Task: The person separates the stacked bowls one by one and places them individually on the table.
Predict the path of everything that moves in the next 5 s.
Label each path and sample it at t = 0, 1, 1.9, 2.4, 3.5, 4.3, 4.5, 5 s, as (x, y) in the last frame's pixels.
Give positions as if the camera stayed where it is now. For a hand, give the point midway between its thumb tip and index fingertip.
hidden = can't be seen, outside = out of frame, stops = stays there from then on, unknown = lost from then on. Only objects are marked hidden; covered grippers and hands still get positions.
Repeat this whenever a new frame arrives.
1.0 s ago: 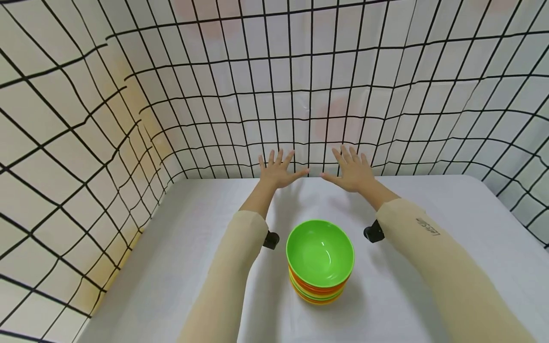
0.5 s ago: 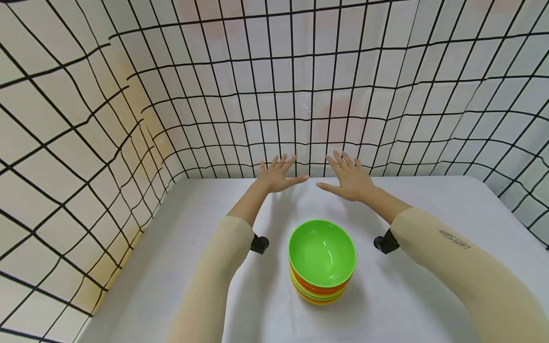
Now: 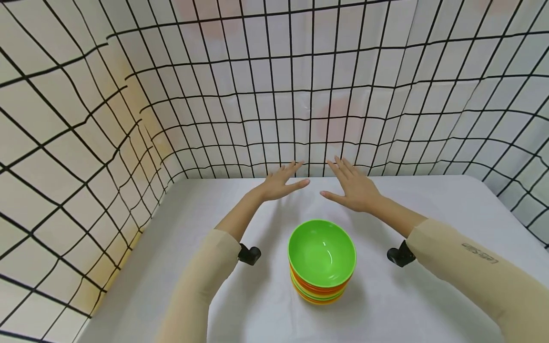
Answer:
left hand: (309, 171) (303, 194) (302, 213) (307, 233) (313, 256) stops
right hand: (330, 178) (341, 204) (346, 216) (352, 224) (338, 257) (337, 253) (336, 252) (332, 252)

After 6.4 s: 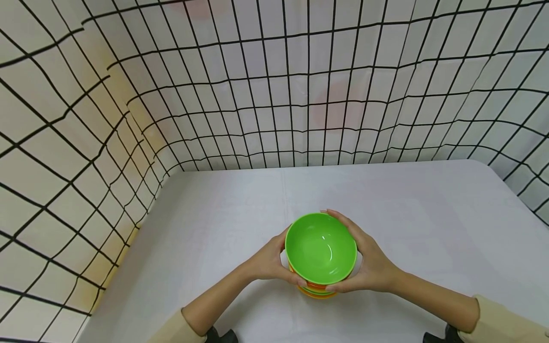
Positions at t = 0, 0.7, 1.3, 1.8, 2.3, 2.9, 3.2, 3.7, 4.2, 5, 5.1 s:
green plastic bowl: (321, 248) (322, 244) (325, 239) (326, 232) (325, 213) (320, 192) (318, 187) (314, 180) (302, 181) (291, 181) (290, 182)
right hand: (330, 248) (332, 245) (337, 238) (337, 231) (337, 214) (330, 192) (328, 187) (323, 181) (311, 180) (299, 180) (298, 180)

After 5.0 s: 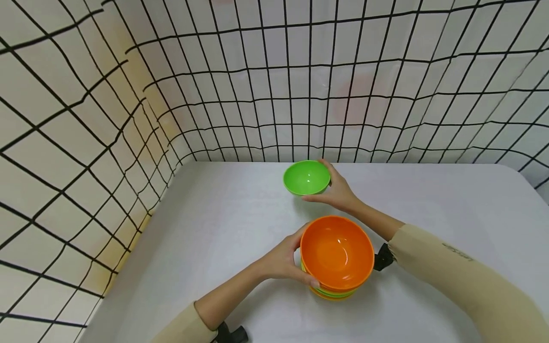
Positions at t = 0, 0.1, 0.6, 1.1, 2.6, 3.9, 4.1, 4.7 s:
right hand: (315, 177) (314, 177) (309, 179) (308, 181) (323, 185) (344, 211) (343, 218) (343, 241)

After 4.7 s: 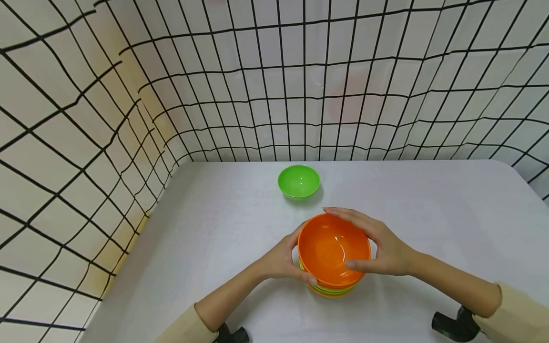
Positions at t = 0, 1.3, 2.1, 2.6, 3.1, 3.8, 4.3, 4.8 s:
orange plastic bowl: (335, 250) (334, 250) (334, 250) (334, 249) (341, 240) (347, 217) (362, 190) (362, 188)
right hand: (339, 238) (339, 249) (342, 246) (342, 246) (350, 237) (356, 215) (370, 190) (371, 187)

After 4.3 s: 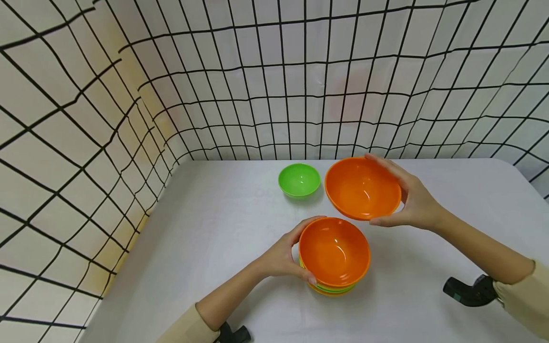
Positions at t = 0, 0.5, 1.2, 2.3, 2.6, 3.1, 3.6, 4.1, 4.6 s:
orange plastic bowl: (363, 189) (364, 187) (367, 176) (350, 171) (348, 173) (346, 176) (350, 178) stops
right hand: (372, 189) (372, 186) (373, 175) (357, 169) (356, 170) (354, 173) (358, 177) (358, 178) (363, 168)

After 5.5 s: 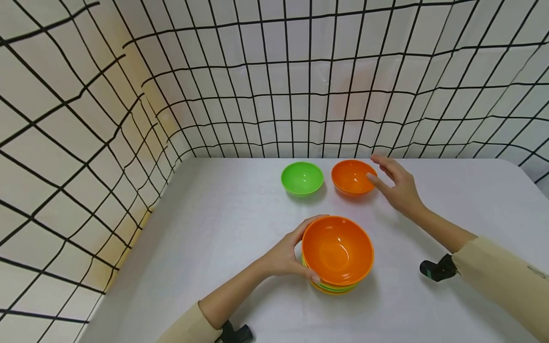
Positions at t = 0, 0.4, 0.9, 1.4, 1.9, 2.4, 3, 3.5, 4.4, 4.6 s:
right hand: (372, 168) (362, 181) (358, 189) (351, 216) (348, 237) (345, 249) stops

